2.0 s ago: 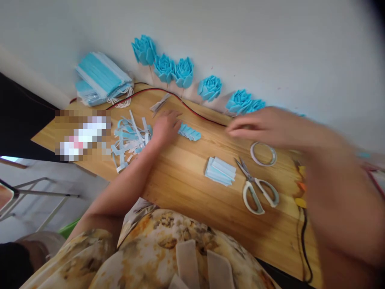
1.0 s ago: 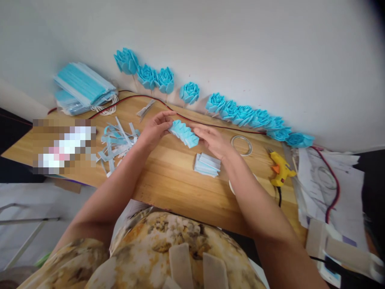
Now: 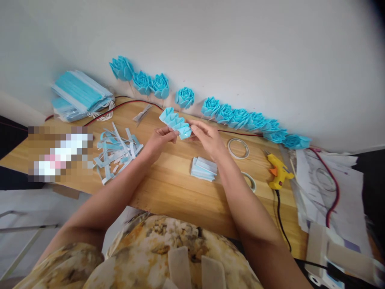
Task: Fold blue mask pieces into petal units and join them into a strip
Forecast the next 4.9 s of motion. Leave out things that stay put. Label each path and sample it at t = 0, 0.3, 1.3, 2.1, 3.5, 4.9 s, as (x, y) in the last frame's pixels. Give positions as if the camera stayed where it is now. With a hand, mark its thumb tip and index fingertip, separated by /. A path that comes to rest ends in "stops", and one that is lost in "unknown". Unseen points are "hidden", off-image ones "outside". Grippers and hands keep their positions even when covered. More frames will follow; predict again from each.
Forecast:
blue folded petal strip: (176, 123) (178, 126) (178, 125) (181, 129) (186, 136) (189, 139)
left hand: (179, 132)/(175, 138) (182, 135)/(176, 141) (183, 135)/(178, 141) (186, 140)/(180, 143) (182, 136)/(175, 143) (181, 135)/(175, 139)
right hand: (192, 126)/(184, 121) (189, 131)/(184, 122) (184, 139)/(182, 123) (192, 128)/(187, 126) (189, 129)/(185, 131) (191, 127)/(191, 135)

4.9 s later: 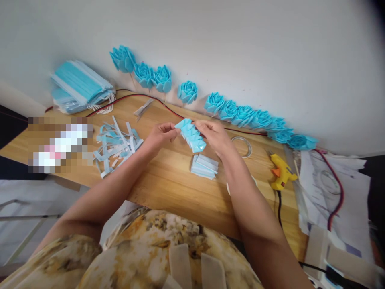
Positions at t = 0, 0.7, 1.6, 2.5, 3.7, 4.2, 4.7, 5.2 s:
blue folded petal strip: (191, 135) (189, 134) (183, 128) (177, 123) (176, 122) (181, 127) (180, 129) (184, 127)
left hand: (182, 131)/(176, 135) (186, 137)/(179, 141) (183, 132)/(176, 141) (183, 132)/(174, 140) (184, 134)/(177, 141) (190, 143)/(185, 139) (186, 135)/(175, 143) (188, 136)/(179, 142)
right hand: (193, 122)/(192, 131) (190, 125)/(192, 136) (195, 121)/(191, 132) (195, 119)/(191, 133) (194, 128)/(190, 129) stops

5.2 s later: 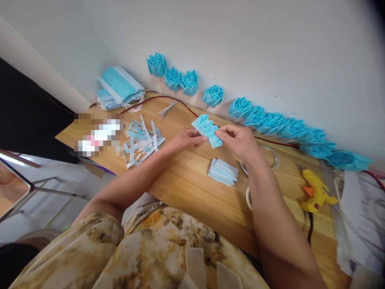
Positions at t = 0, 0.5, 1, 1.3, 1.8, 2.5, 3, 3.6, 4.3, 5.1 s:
blue folded petal strip: (208, 130) (210, 132) (213, 136) (210, 141) (198, 136) (195, 134) stops
blue and white mask piece: hidden hidden hidden hidden (226, 168) (223, 154) (215, 150) (214, 148) (216, 149) (220, 155)
yellow hot glue gun: (316, 189) (316, 189) (316, 189) (316, 189) (316, 189) (316, 189) (316, 189) (316, 189) (316, 189) (290, 170)
left hand: (211, 139)/(201, 144) (207, 133)/(198, 143) (207, 131)/(199, 139) (204, 127)/(206, 131) (196, 124)/(195, 124) (217, 141)/(212, 154) (211, 145)/(206, 150) (207, 143)/(206, 148) (209, 145)/(206, 151) (215, 150)/(209, 156)
right hand: (216, 133)/(216, 138) (221, 128)/(220, 140) (217, 131)/(217, 138) (213, 135)/(212, 143) (230, 163)/(229, 166) (228, 159)/(226, 160) (304, 266)/(296, 253) (314, 207)/(306, 205) (301, 199)/(325, 191) (287, 190)/(296, 175)

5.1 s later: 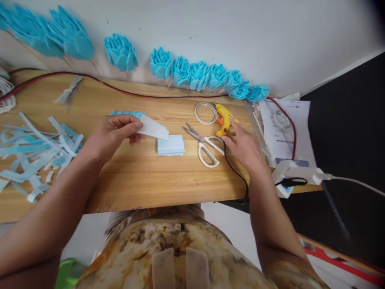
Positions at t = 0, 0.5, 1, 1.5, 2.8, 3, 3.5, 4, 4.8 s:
blue and white mask piece: (153, 128) (161, 124) (146, 127) (144, 126) (150, 125) (149, 125) (157, 125) (156, 123) (159, 125)
left hand: (145, 125)/(142, 135) (148, 127)/(146, 136) (149, 125)/(148, 130) (150, 124)/(149, 133) (156, 134)/(156, 117) (154, 132)/(155, 117) (151, 127)/(149, 112) (157, 132)/(153, 140) (160, 131)/(155, 141)
right hand: (225, 136)/(229, 119) (173, 119)/(171, 130) (162, 127)/(163, 121) (162, 135)/(158, 133) (163, 130)/(167, 133) (162, 129)/(164, 121) (161, 137)/(157, 116) (161, 133)/(158, 115) (161, 131)/(158, 118)

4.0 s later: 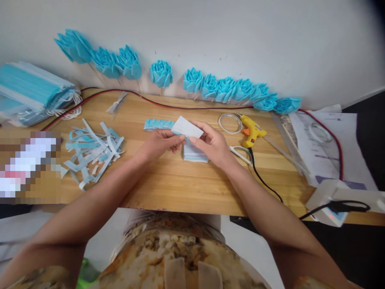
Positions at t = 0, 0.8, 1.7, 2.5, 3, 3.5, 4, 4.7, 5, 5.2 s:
left hand: (188, 137)/(182, 145) (190, 136)/(184, 146) (189, 133)/(182, 144) (190, 136)/(180, 146) (190, 136)/(180, 146) (185, 126)/(181, 140) (180, 127)/(176, 136) (187, 132)/(180, 144) stops
right hand: (190, 139)/(188, 123) (191, 136)/(188, 125) (191, 138)/(188, 123) (190, 139)/(187, 123) (188, 140)/(185, 125) (189, 143)/(186, 122) (198, 138)/(194, 115) (191, 138)/(190, 139) (192, 137)/(194, 137) (193, 136)/(194, 131)

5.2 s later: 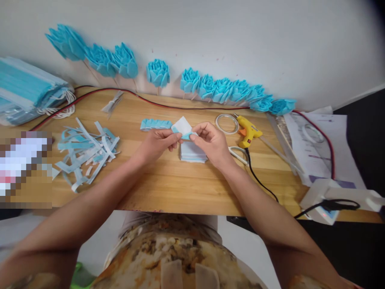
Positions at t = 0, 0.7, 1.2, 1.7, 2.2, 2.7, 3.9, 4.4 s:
blue and white mask piece: (182, 128) (184, 129) (188, 131) (188, 142) (189, 139) (188, 144) stops
left hand: (183, 134)/(177, 146) (187, 138)/(178, 147) (183, 134)/(179, 142) (185, 141)/(181, 149) (185, 141)/(180, 148) (186, 141)/(181, 149) (187, 143)/(181, 150) (187, 139)/(180, 149)
right hand: (190, 136)/(191, 131) (189, 136)/(188, 134) (187, 139)/(189, 138) (189, 138)/(189, 136) (190, 140)/(186, 131) (193, 138)/(190, 137) (189, 139)/(186, 139) (195, 138)/(184, 140)

